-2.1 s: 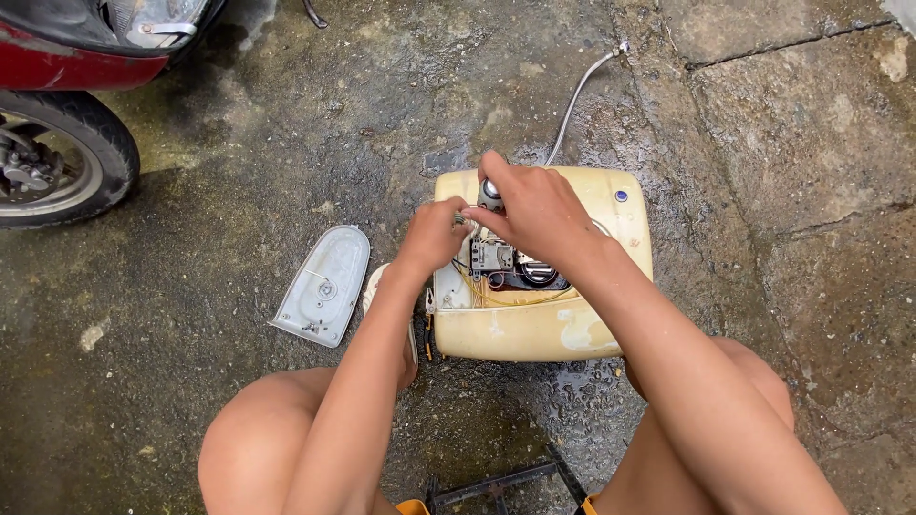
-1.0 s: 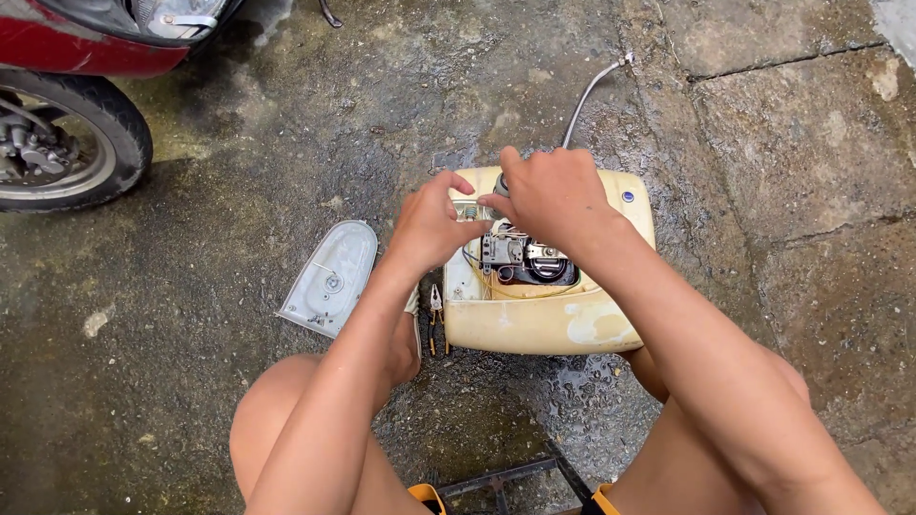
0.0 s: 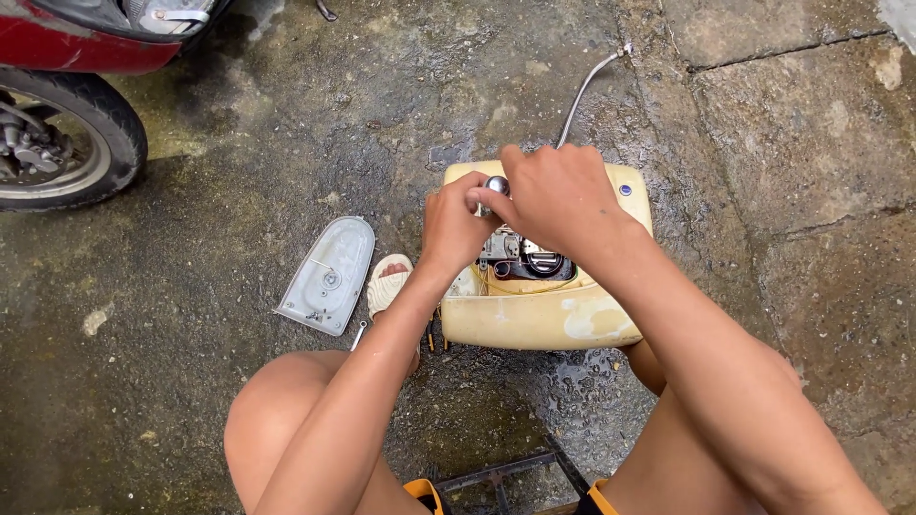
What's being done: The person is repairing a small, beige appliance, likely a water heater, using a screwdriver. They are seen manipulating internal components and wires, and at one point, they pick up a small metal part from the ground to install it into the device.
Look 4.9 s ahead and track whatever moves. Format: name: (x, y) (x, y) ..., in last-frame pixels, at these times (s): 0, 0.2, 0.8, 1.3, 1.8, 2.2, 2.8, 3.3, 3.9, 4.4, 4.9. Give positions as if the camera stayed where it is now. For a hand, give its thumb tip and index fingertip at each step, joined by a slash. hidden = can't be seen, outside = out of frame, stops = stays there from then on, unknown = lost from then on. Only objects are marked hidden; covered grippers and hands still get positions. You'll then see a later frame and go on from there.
left hand: (499, 214)/(498, 195) (504, 216)/(493, 189) (497, 211)/(490, 191) (498, 218)/(495, 187) (498, 217)/(497, 191) (492, 219)/(494, 193) (495, 216)/(496, 188) (491, 216)/(500, 189) (493, 219)/(496, 199) (481, 220)/(481, 197) (438, 188)/(457, 179)
right hand: (483, 192)/(523, 179) (485, 192)/(521, 178) (481, 192)/(521, 179) (486, 196)/(521, 179) (489, 198)/(520, 176) (486, 212)/(508, 181) (499, 203)/(513, 175) (490, 208)/(517, 181) (488, 206)/(516, 180) (473, 186)/(516, 186) (482, 212)/(499, 183)

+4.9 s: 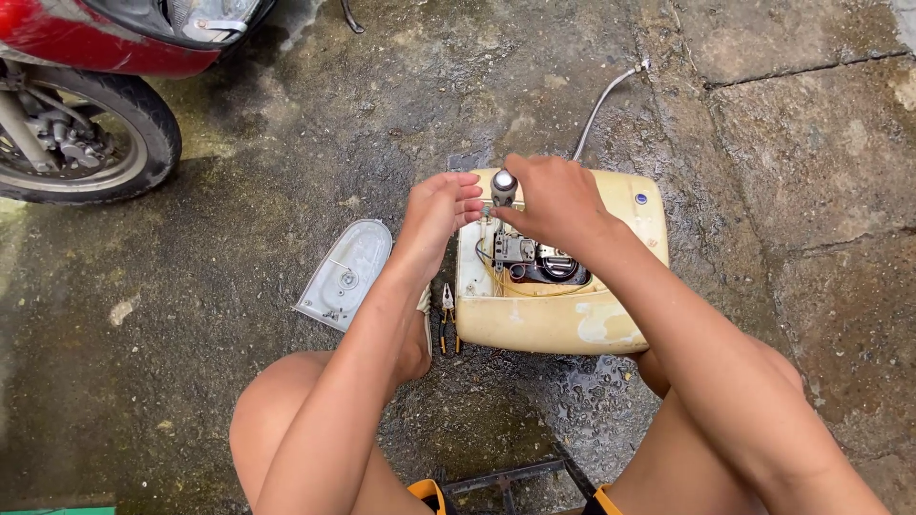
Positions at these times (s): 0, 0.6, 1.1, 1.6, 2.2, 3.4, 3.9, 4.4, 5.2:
grey and blue screwdriver: (502, 193) (556, 140) (647, 127) (661, 124) (659, 131) (510, 228) (506, 234) stops
left hand: (459, 188)/(477, 181) (444, 193)/(452, 145) (484, 129)/(493, 142) (498, 128)/(507, 138) (497, 145)/(496, 160) (495, 262)/(487, 272) (494, 265)/(493, 260) (525, 247)/(528, 213) (521, 264)/(508, 220)
right hand: (500, 212)/(518, 186) (524, 167)/(515, 153) (608, 135)/(604, 117) (629, 131)/(623, 111) (622, 134)/(612, 120) (501, 255)/(504, 247) (499, 259)/(507, 252) (499, 264)/(517, 257) (492, 245)/(522, 224)

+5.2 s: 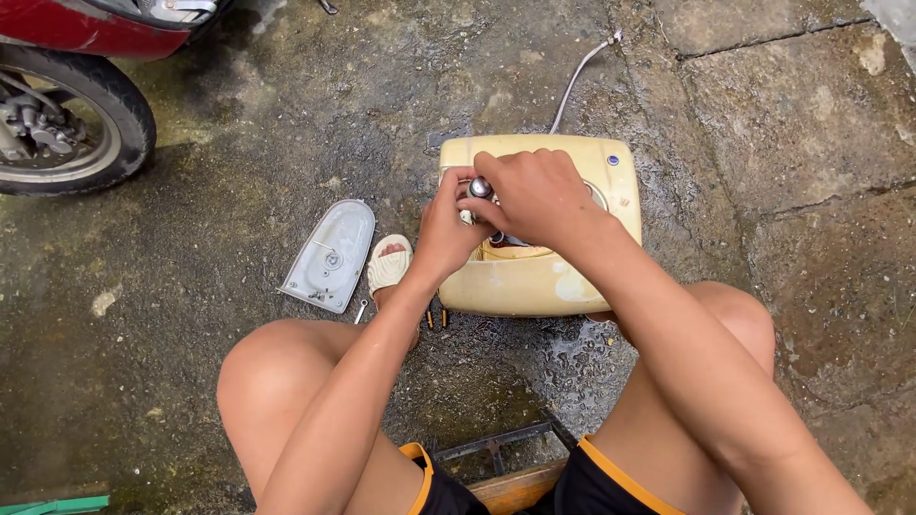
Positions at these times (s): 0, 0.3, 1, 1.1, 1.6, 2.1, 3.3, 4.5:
right hand: (467, 202)/(495, 181) (470, 206)/(501, 183) (466, 208)/(478, 197) (466, 201)/(497, 186) (476, 211)/(486, 185) (483, 204)/(481, 184) (469, 207)/(491, 178) (480, 210)/(493, 190)

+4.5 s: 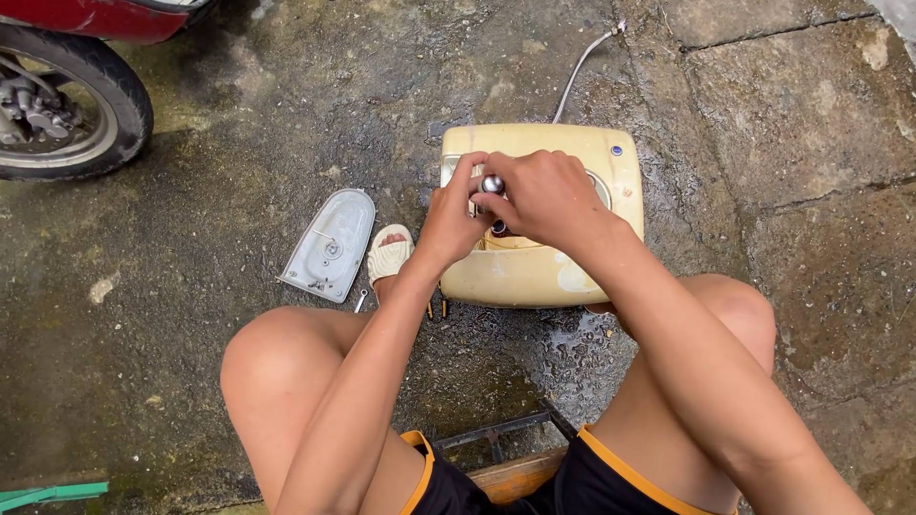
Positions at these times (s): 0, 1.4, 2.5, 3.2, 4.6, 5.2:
grey and blue screwdriver: (491, 189) (481, 189) (456, 108) (463, 84) (533, 90) (494, 94)
left hand: (493, 213)/(494, 164) (493, 207)/(496, 186) (502, 116)/(489, 116) (504, 89)/(491, 87) (549, 110)/(531, 82) (515, 111)/(499, 90)
right hand: (483, 198)/(496, 177) (499, 181)/(515, 156) (540, 225)/(562, 204) (541, 219)/(570, 203) (598, 189)/(599, 183) (561, 186)/(556, 175)

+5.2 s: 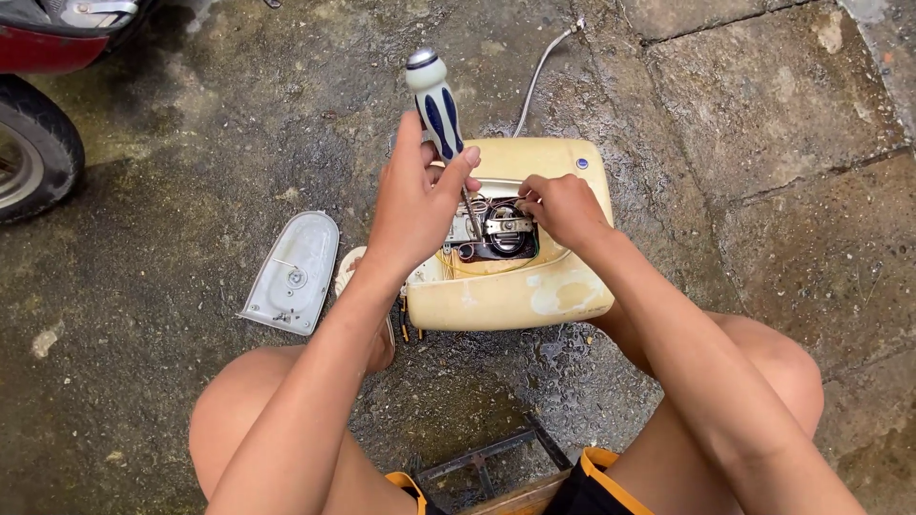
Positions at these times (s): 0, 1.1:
grey and blue screwdriver: (445, 133) (428, 123)
right hand: (530, 207)/(523, 195) (544, 212)/(517, 213)

